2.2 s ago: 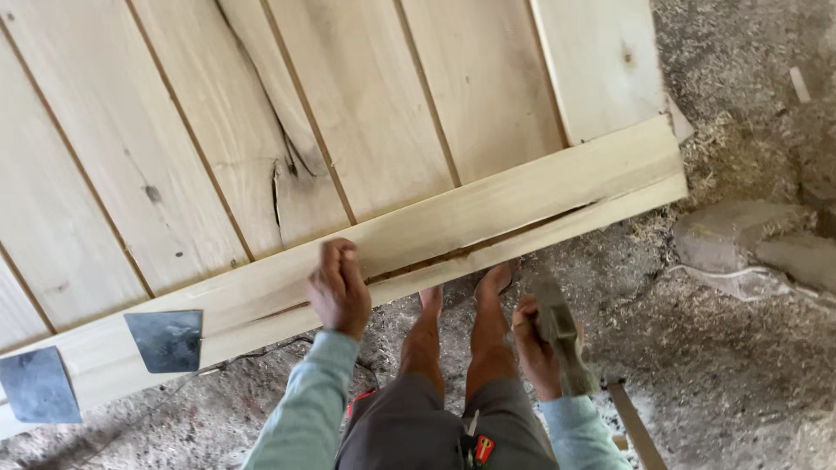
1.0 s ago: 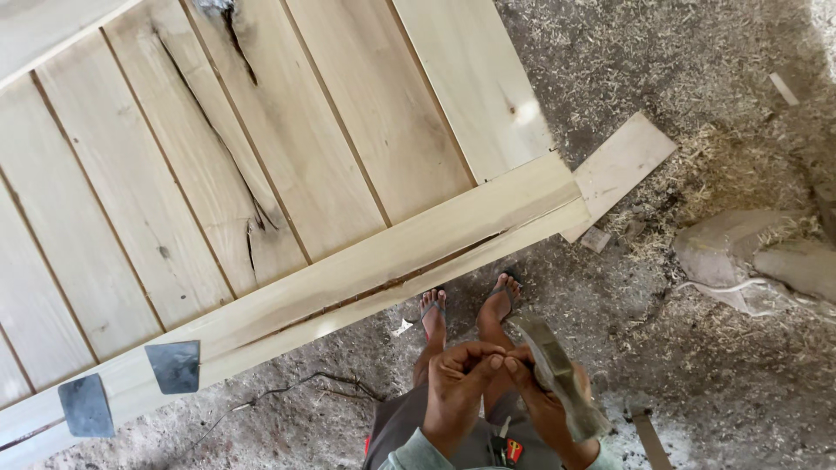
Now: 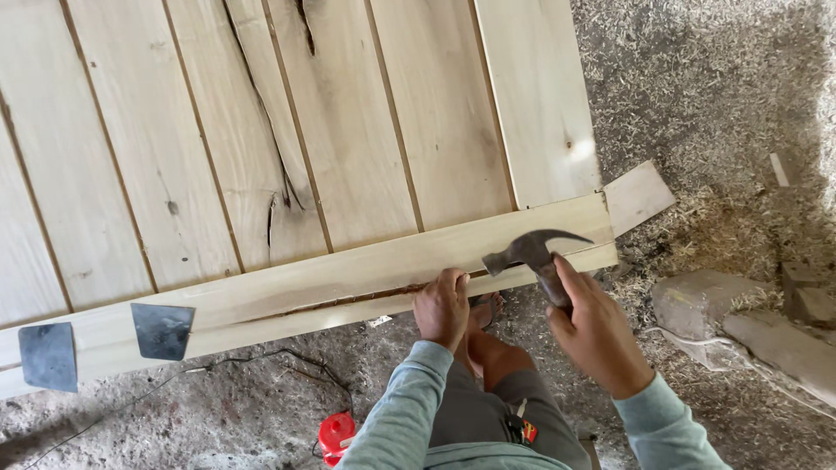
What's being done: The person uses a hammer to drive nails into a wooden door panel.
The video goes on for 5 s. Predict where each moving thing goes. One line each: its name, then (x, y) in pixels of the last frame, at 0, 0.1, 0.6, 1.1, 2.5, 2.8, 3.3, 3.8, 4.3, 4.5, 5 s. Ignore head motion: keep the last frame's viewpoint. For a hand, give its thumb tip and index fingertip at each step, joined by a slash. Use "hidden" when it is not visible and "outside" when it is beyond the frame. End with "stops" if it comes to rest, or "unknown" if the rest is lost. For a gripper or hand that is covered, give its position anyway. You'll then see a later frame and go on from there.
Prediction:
claw hammer: (543, 265) (534, 257) (516, 248) (511, 250) (532, 349) (503, 334) (499, 334) (504, 339) (486, 312) (506, 333) (492, 328)
left hand: (466, 274)/(461, 276) (465, 274)/(460, 276) (464, 278)/(461, 278) (466, 279)/(461, 282) (337, 245)/(334, 246) stops
right hand: (551, 309)/(561, 254) (546, 301)/(552, 245) (536, 294)/(528, 242) (532, 296)/(519, 245) (499, 339)/(497, 328) (476, 319)/(475, 317) (478, 312)/(480, 307) (479, 308)/(474, 298) (473, 303)/(477, 298) (483, 313)/(480, 307) (471, 313)/(474, 309)

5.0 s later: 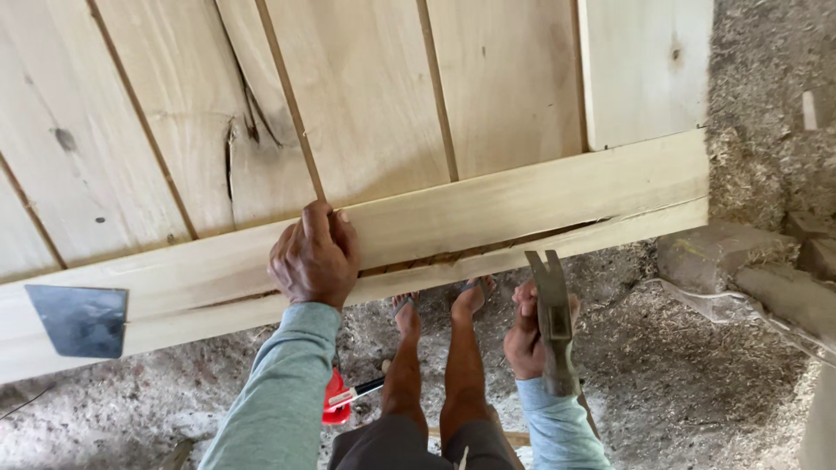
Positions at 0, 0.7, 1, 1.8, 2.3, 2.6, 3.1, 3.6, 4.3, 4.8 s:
claw hammer: (555, 324) (514, 302) (571, 354) outside outside outside (706, 415) outside (644, 276) (632, 264)
left hand: (338, 211)/(328, 213) (344, 208)/(333, 211) (337, 197)/(325, 197) outside outside outside (621, 416)/(624, 417) (527, 285)/(519, 284) (520, 282)/(515, 280) (517, 282)/(513, 279)
right hand: (527, 303)/(526, 296) (500, 297)/(503, 289) (525, 321)/(526, 321) outside outside outside (658, 450)/(659, 433) outside/(827, 293) (660, 342)/(666, 269) (649, 332)/(655, 253)

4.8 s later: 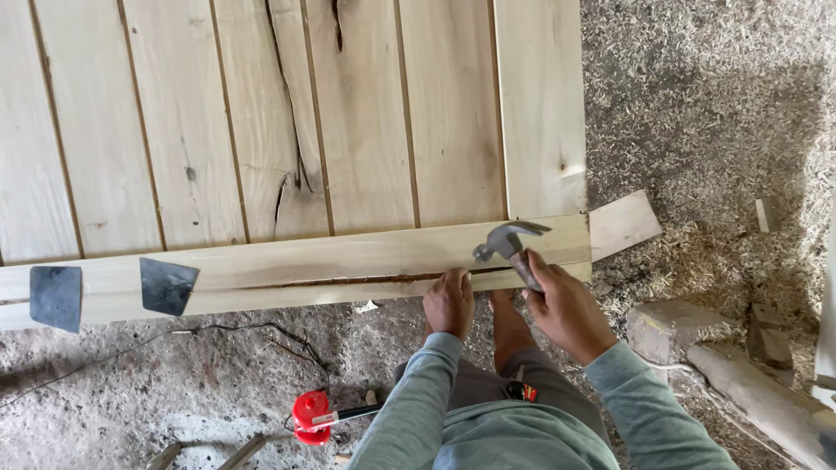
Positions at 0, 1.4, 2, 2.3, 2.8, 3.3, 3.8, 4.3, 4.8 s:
claw hammer: (516, 257) (524, 263) (552, 311) (526, 322) (498, 324) (498, 311) (508, 323) (522, 332) (542, 427)
left hand: (465, 274)/(464, 273) (334, 228)/(330, 226) (331, 227)/(328, 228) (332, 225)/(330, 227) (331, 222)/(329, 223) (331, 221)/(329, 222) (331, 223)/(328, 225) (330, 221)/(327, 223) (362, 246)/(361, 250)
right hand: (523, 297)/(528, 252) (527, 302)/(539, 262) (522, 320)/(529, 316) (495, 317)/(503, 306) (474, 308)/(477, 310) (480, 299)/(481, 300) (482, 304)/(483, 304) (494, 313)/(492, 315) (482, 364)/(486, 362)

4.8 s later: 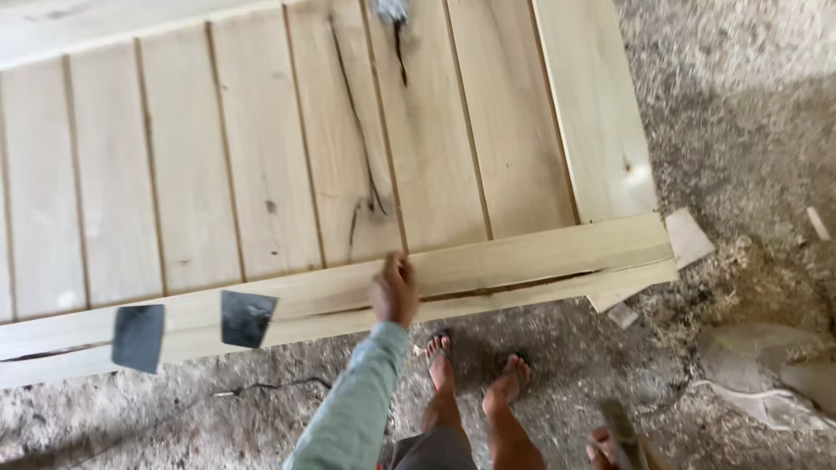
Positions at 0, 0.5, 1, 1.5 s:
claw hammer: (620, 437) (514, 437) (565, 444) (718, 431)
left hand: (411, 260)/(410, 264) (544, 450)/(550, 462) outside outside
right hand: (542, 376)/(545, 374) (517, 406)/(519, 392) (584, 445)/(575, 413) (726, 453)/(739, 425)

